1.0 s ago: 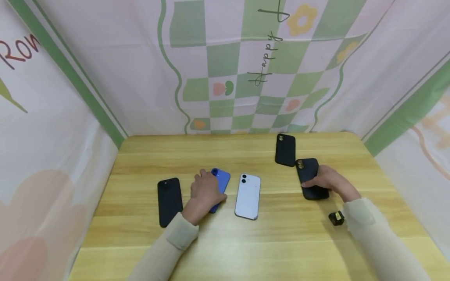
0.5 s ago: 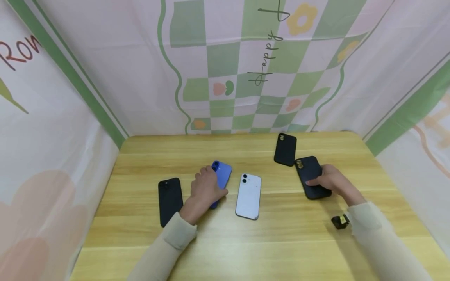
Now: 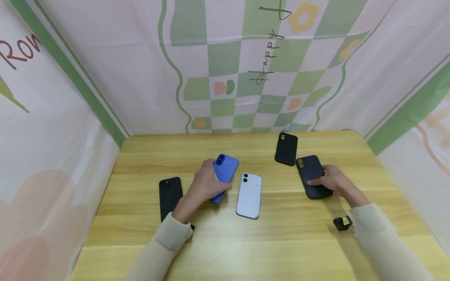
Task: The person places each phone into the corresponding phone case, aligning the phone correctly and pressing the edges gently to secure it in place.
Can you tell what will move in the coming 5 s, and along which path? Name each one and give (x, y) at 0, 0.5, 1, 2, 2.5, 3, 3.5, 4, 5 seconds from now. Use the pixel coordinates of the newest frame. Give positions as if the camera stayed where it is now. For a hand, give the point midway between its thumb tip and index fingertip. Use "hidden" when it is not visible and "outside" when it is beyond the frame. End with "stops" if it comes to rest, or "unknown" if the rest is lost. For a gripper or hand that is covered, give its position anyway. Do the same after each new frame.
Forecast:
blue phone: (223, 177) (224, 181) (220, 175) (222, 177) (224, 178) (230, 179) (230, 183) (237, 200) (237, 181)
black phone case: (314, 176) (315, 176) (316, 176) (300, 162) (283, 158) (264, 159) (247, 164) (236, 170) (235, 177)
left hand: (231, 172) (235, 172) (232, 167) (231, 164) (231, 164) (233, 165) (235, 163) (237, 161) (240, 165)
right hand: (325, 174) (325, 174) (325, 173) (306, 159) (291, 154) (273, 156) (255, 161) (245, 167) (244, 175)

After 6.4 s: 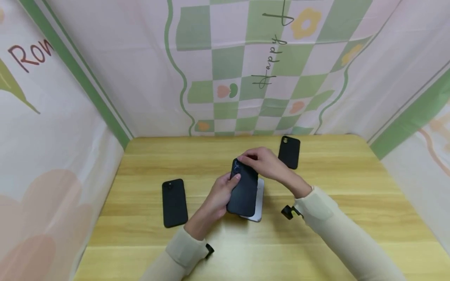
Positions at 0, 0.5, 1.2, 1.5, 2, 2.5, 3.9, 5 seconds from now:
blue phone: (243, 188) (246, 193) (241, 189) (240, 188) (241, 189) (242, 189) (239, 182) (232, 175)
black phone case: (243, 188) (246, 193) (241, 189) (240, 188) (241, 189) (242, 189) (239, 182) (232, 175)
left hand: (252, 174) (257, 178) (251, 175) (249, 174) (250, 175) (252, 175) (241, 170) (234, 166)
right hand: (248, 159) (249, 162) (253, 163) (256, 164) (258, 166) (259, 166) (256, 168) (249, 181)

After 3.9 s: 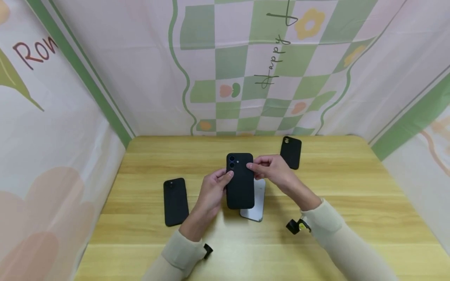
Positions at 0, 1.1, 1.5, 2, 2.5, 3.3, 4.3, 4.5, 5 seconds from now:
blue phone: (240, 181) (234, 175) (237, 177) (242, 192) (236, 183) (235, 179) (239, 182) (241, 185) (247, 192)
black phone case: (240, 181) (234, 175) (237, 177) (242, 192) (236, 183) (235, 179) (239, 182) (241, 185) (247, 192)
left hand: (243, 170) (236, 166) (239, 169) (245, 177) (237, 169) (234, 166) (238, 171) (240, 176) (247, 184)
right hand: (258, 167) (251, 181) (256, 185) (264, 196) (263, 184) (267, 180) (271, 180) (273, 182) (277, 186)

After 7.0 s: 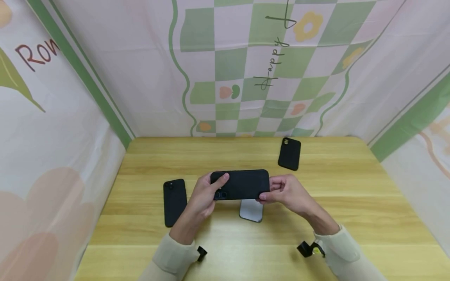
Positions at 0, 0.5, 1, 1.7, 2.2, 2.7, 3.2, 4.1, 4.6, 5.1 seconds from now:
blue phone: (240, 185) (240, 185) (240, 176) (235, 177) (238, 193) (232, 185) (222, 187) (210, 192) (208, 196) (208, 197)
black phone case: (240, 185) (240, 185) (240, 176) (235, 177) (238, 193) (232, 185) (222, 187) (210, 192) (208, 196) (208, 197)
left hand: (233, 178) (235, 178) (241, 173) (237, 176) (243, 187) (236, 179) (226, 181) (216, 186) (214, 191) (212, 191)
right hand: (270, 197) (268, 195) (265, 188) (262, 187) (256, 190) (249, 188) (239, 188) (227, 194) stops

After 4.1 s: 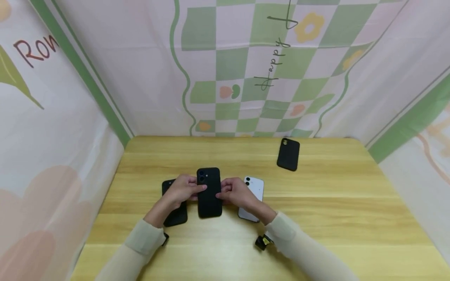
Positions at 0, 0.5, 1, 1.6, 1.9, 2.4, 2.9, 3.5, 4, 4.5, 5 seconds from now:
left hand: (215, 186) (213, 190) (211, 191) (209, 187) (208, 180) (220, 177) (240, 186) (255, 196) (261, 199) stops
right hand: (226, 193) (224, 197) (225, 195) (225, 194) (228, 190) (271, 166) (306, 152) (300, 159) (301, 153) stops

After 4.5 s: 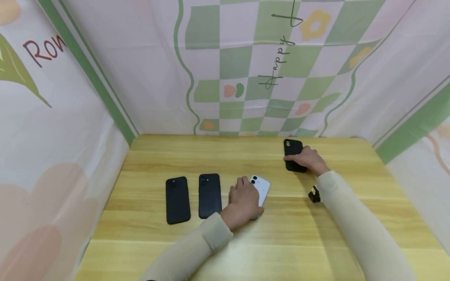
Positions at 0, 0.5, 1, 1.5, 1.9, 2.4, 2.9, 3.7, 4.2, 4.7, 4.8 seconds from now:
white phone: (257, 194) (259, 193) (259, 191) (257, 194) (252, 187) (246, 174) (245, 174) (245, 180) (252, 195) stops
black phone case: (295, 155) (295, 157) (296, 155) (297, 154) (297, 149) (288, 147) (274, 156) (260, 164) (251, 167) (248, 170) (249, 170)
left hand: (265, 202) (263, 200) (261, 196) (264, 190) (261, 181) (254, 166) stops
right hand: (305, 153) (304, 154) (305, 156) (305, 157) (304, 149) (296, 147) (280, 153) (267, 160) (258, 163) stops

